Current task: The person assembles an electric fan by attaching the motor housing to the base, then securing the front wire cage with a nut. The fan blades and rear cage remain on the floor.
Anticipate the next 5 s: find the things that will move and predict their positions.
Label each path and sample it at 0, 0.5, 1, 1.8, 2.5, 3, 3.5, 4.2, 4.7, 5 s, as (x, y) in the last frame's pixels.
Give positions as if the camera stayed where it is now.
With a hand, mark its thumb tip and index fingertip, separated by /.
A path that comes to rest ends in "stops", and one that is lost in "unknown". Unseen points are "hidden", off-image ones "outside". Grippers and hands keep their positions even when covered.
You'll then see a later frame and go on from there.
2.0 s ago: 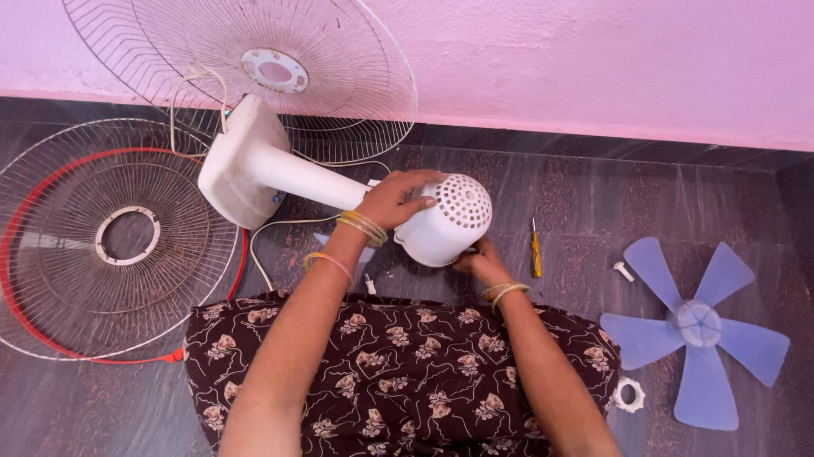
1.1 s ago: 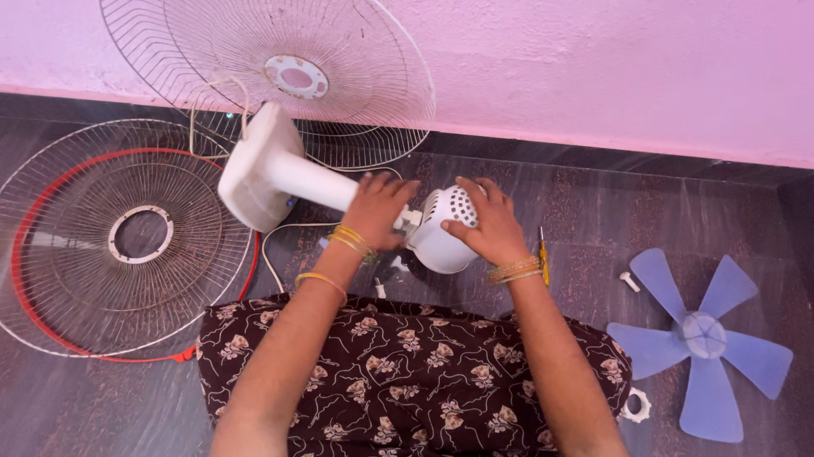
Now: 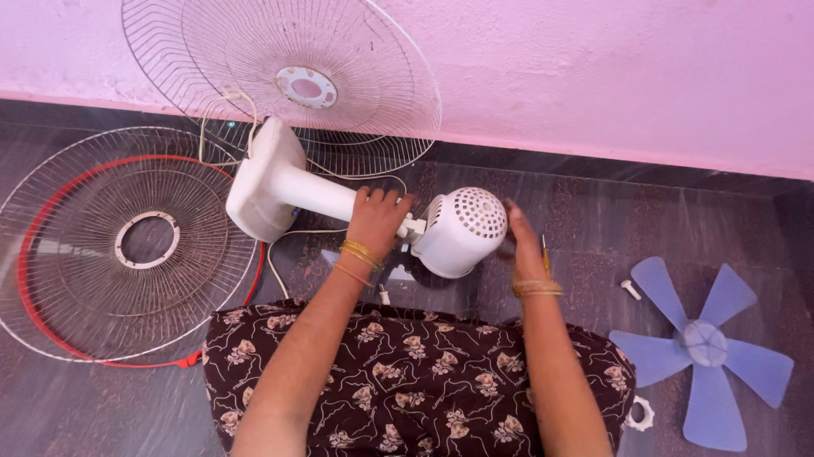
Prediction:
white table fan body with motor housing: (440, 234) (442, 234) (443, 236) (541, 212) (609, 178) (500, 187) (492, 187) (516, 200) stops
left hand: (397, 236)/(410, 199) (393, 218)/(408, 198) (391, 222)/(408, 201) (474, 201)/(501, 160) (542, 220)/(534, 154) (494, 230)/(478, 206) (488, 234)/(471, 202) (551, 186)/(539, 92) (551, 168)/(524, 111) (544, 159)/(518, 111)
right hand: (516, 208)/(507, 202) (493, 235)/(466, 226) (492, 241)/(472, 229) (643, 201)/(616, 183) (772, 172)/(737, 122) (552, 173)/(580, 134) (549, 179)/(573, 134) (551, 180)/(581, 123) (657, 170)/(625, 156) (597, 201)/(570, 202)

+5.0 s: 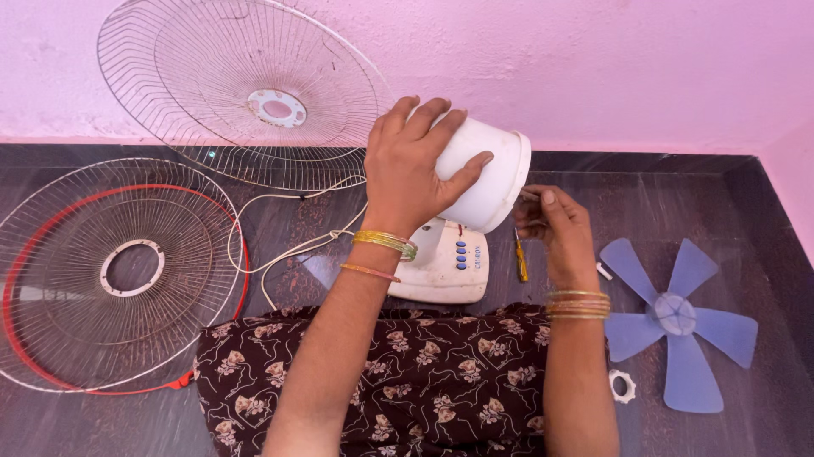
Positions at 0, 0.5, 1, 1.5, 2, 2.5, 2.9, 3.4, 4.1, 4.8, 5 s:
white table fan body with motor housing: (471, 198) (456, 193) (440, 190) (440, 192) (442, 190) (433, 193) (433, 192) (448, 191) (449, 194) (434, 186) (435, 186)
left hand: (485, 156)/(458, 115) (459, 148)/(436, 114) (437, 146)/(414, 114) (435, 147)/(415, 113) (443, 140)/(420, 111) (432, 131)/(413, 123) (440, 134)/(421, 116) (470, 128)/(434, 120) (487, 134)/(465, 123) (350, 99)/(356, 93) (374, 121)/(392, 111)
right hand: (545, 191)/(523, 194) (534, 178)/(517, 185) (527, 168)/(509, 176) (519, 172)/(509, 172) (517, 183)/(510, 174) (521, 184)/(511, 178) (527, 181)/(518, 177) (516, 175)/(514, 171) (506, 185)/(513, 142) (506, 179)/(510, 136) (505, 179)/(509, 135)

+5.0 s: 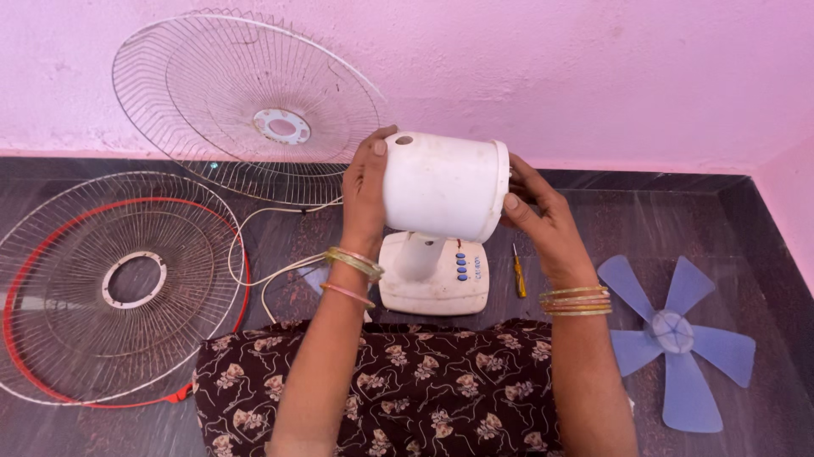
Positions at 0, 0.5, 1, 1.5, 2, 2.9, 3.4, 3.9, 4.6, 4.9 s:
left hand: (379, 142)/(395, 132) (361, 158)/(369, 129) (430, 266)/(391, 199) (441, 254)/(419, 219) (439, 256)/(415, 214) stops
right hand: (503, 199)/(507, 157) (512, 196)/(513, 154) (537, 214)/(517, 209) (478, 280)/(468, 269) (478, 295)/(462, 277) (478, 286)/(459, 255) (479, 287)/(462, 262) (478, 288)/(461, 261) (466, 273)/(492, 255) (458, 271)/(481, 248)

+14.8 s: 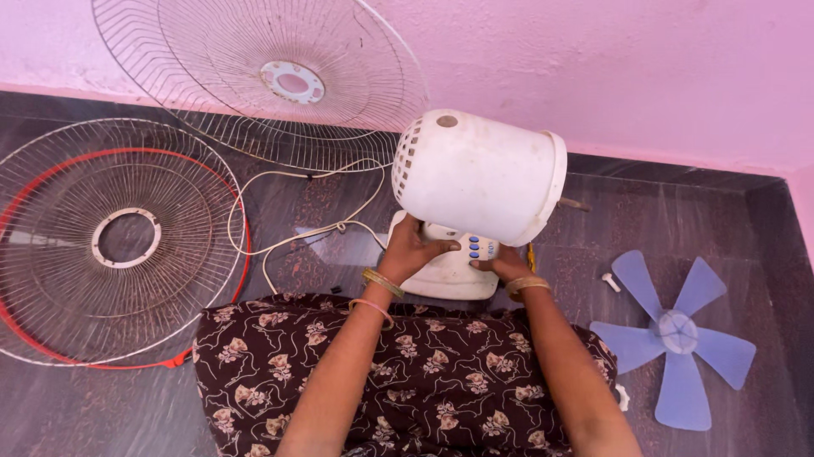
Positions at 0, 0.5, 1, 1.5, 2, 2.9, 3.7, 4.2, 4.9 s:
right hand: (471, 266)/(485, 235) (469, 266)/(489, 235) (470, 242)/(485, 222) (472, 240)/(487, 221) (477, 261)/(491, 245) (470, 267)/(480, 239) (468, 265)/(481, 236) (468, 256)/(483, 231) (469, 247)/(478, 230)

